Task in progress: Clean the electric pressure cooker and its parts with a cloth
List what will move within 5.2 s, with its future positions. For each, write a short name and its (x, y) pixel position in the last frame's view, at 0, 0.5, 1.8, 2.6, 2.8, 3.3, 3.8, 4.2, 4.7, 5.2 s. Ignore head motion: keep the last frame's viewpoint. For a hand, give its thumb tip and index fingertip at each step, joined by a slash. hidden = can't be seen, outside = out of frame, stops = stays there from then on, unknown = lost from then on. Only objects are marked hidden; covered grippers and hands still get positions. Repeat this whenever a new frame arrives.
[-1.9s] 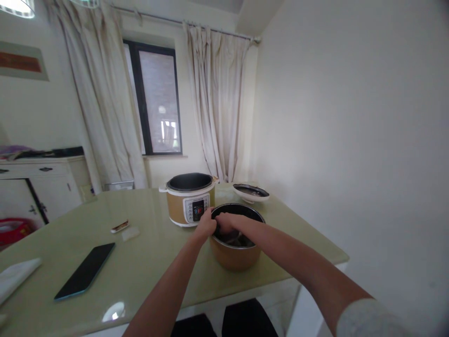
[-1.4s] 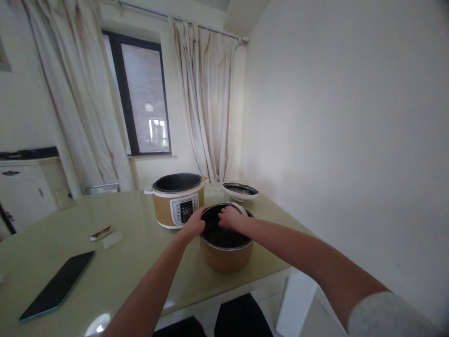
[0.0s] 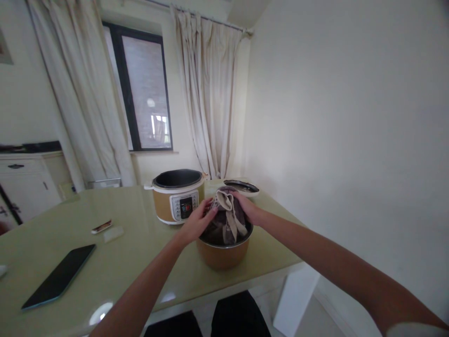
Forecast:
copper-colored inner pot: (224, 241) (224, 241) (224, 241) (224, 241) (224, 241) (221, 236) (225, 237) (216, 232) stops
gray-purple cloth: (225, 217) (219, 212) (219, 204) (222, 198) (222, 195) (244, 225) (234, 225) (229, 219) stops
left hand: (215, 211)/(215, 199) (212, 183)/(214, 190) (222, 171)/(217, 183) (221, 165)/(219, 166) (220, 153)/(221, 155) (232, 242)/(227, 246) (238, 255)/(232, 253) (230, 251)/(229, 243) (221, 251)/(210, 252) (242, 237)/(234, 241)
right hand: (226, 192)/(219, 199) (222, 202)/(215, 192) (231, 190)/(225, 171) (233, 158)/(229, 169) (216, 168)/(217, 160) (264, 207)/(269, 198) (241, 223)/(239, 207) (235, 218)/(236, 208) unknown

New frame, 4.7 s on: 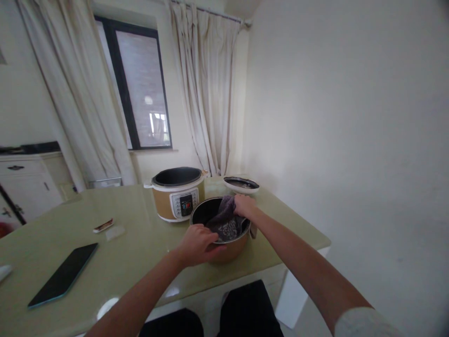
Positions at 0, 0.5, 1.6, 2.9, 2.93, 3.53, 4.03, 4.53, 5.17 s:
copper-colored inner pot: (220, 230) (219, 228) (215, 227) (215, 227) (214, 227) (213, 225) stops
left hand: (222, 245)/(211, 247) (243, 231)/(235, 236) (224, 242)/(216, 243) (224, 242)/(214, 241) (223, 243)/(213, 241) (235, 234)/(226, 234) (221, 243)/(216, 234) (234, 236)/(224, 236) (233, 237)/(223, 236)

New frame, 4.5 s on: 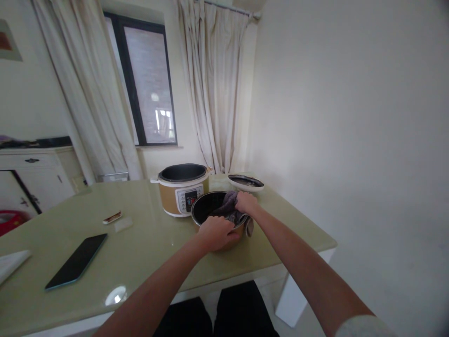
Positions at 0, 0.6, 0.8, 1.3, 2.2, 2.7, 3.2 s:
copper-colored inner pot: (219, 222) (219, 221) (219, 221) (219, 223) (226, 228) (226, 228) (223, 224)
gray-purple cloth: (234, 211) (235, 211) (235, 211) (233, 213) (232, 214) (231, 211) (232, 225)
left hand: (238, 234)/(227, 233) (237, 235)/(227, 233) (237, 235)/(227, 233) (218, 246)/(209, 238) (231, 253)/(216, 242) (231, 247)/(216, 241) (232, 241)/(217, 236)
right hand: (237, 207)/(238, 198) (238, 206)/(239, 198) (237, 207)/(239, 198) (236, 212)/(237, 202) (237, 205)/(236, 197) (226, 217)/(222, 216) (215, 225)/(215, 230)

